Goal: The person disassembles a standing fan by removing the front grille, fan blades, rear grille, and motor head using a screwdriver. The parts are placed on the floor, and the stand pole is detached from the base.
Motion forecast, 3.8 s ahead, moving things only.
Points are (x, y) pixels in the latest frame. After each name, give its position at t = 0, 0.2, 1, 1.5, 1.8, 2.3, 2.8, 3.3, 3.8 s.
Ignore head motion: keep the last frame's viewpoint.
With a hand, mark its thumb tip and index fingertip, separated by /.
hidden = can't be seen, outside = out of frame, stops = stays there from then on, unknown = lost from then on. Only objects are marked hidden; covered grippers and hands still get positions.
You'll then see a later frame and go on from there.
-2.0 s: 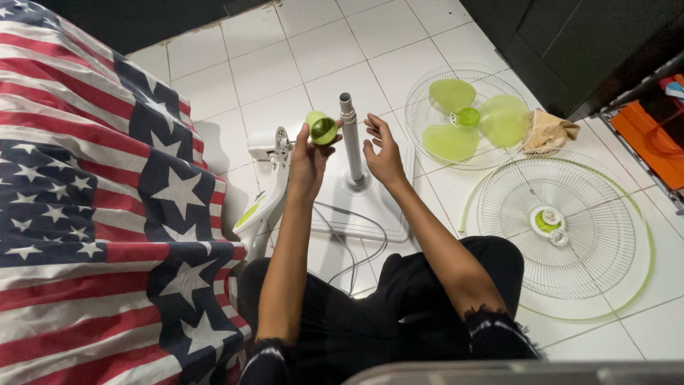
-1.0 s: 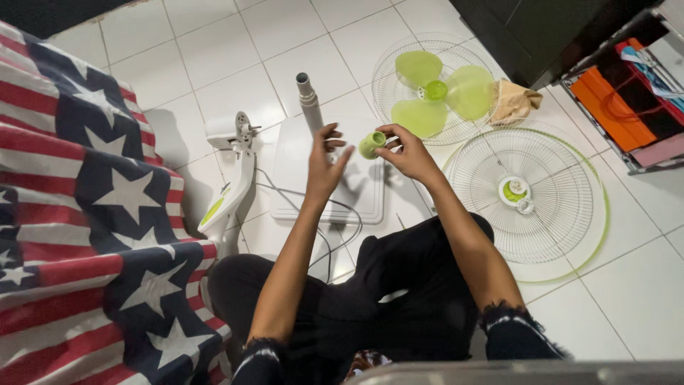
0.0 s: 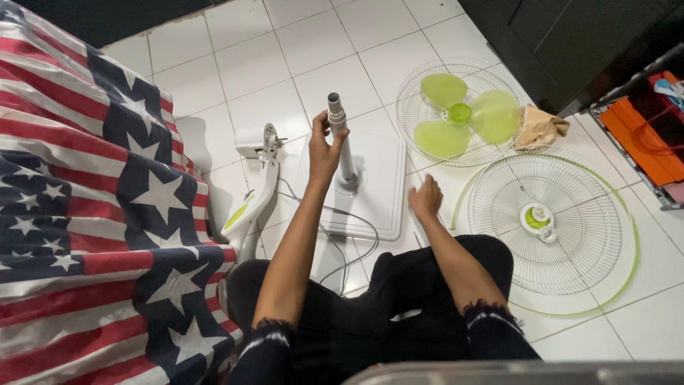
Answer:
right hand: (413, 185)/(427, 173) (386, 135)/(391, 125) (336, 104)/(336, 98) (332, 104)/(342, 102) (329, 98)/(344, 92) (331, 90)/(339, 86) (318, 27)/(329, 24) (331, 84)/(333, 80) (323, 55)/(331, 48)

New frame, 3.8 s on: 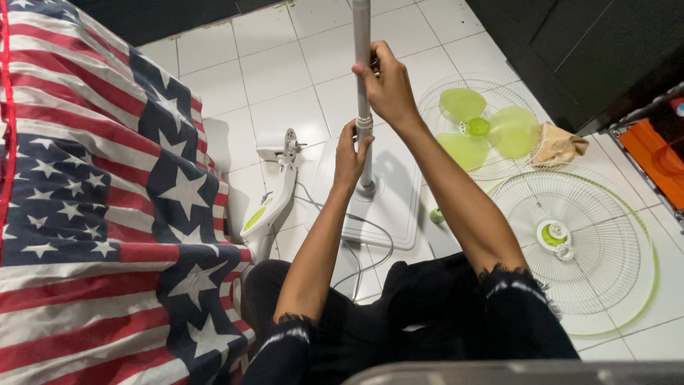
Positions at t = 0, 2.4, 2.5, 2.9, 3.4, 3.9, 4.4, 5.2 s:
left hand: (372, 137)/(360, 120) (378, 129)/(368, 125) (378, 131)/(369, 126) (379, 129)/(369, 125) (380, 129)/(369, 123) (379, 133)/(374, 122) (379, 129)/(369, 124) (375, 130)/(367, 122)

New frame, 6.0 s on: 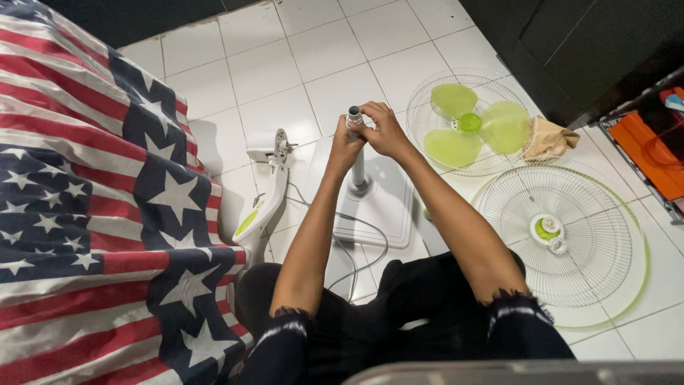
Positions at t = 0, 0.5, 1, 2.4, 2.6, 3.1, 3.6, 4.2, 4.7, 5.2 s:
gray power cord: (386, 242) (386, 242) (386, 242) (386, 242) (386, 242) (374, 264) (376, 254) stops
left hand: (367, 135)/(359, 123) (372, 155)/(364, 151) (366, 141)/(358, 142) (372, 168)/(346, 156) (375, 223)/(354, 197) (334, 245)/(319, 249) (334, 212)/(316, 203) (368, 171)/(358, 172) (364, 168)/(355, 170) (362, 156)/(352, 162)
right hand: (350, 126)/(354, 116) (372, 208)/(381, 180) (373, 240)/(376, 208) (379, 240)/(379, 209) (393, 220)/(402, 202) (393, 233)/(417, 220) (392, 236)/(417, 227) (391, 238)/(413, 236) (393, 234)/(410, 235) (411, 233)/(417, 234)

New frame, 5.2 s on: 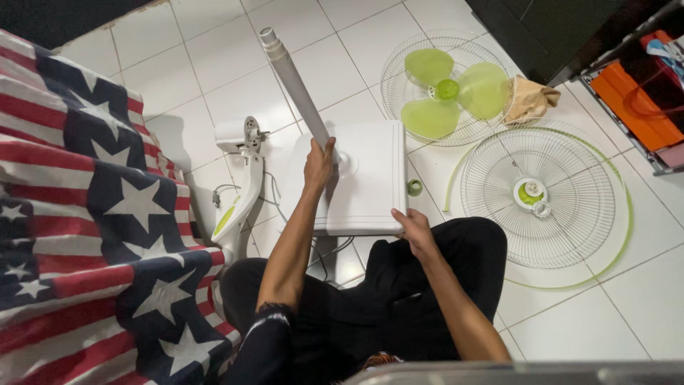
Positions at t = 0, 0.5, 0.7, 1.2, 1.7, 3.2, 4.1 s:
white fan stand with pole and square base: (340, 165) (339, 171) (337, 173) (332, 169) (331, 156) (326, 126) (325, 111)
left hand: (332, 138)/(325, 145) (335, 133)/(325, 142) (336, 135)/(324, 149) (335, 132)/(322, 144) (298, 174)/(288, 168) (277, 109)/(269, 96) (272, 79)/(262, 70)
right hand: (393, 211)/(400, 211) (391, 245)/(403, 203) (392, 239)/(401, 201) (395, 218)/(402, 187) (389, 177)/(397, 154) (421, 83)/(401, 85) (387, 64)/(391, 61)

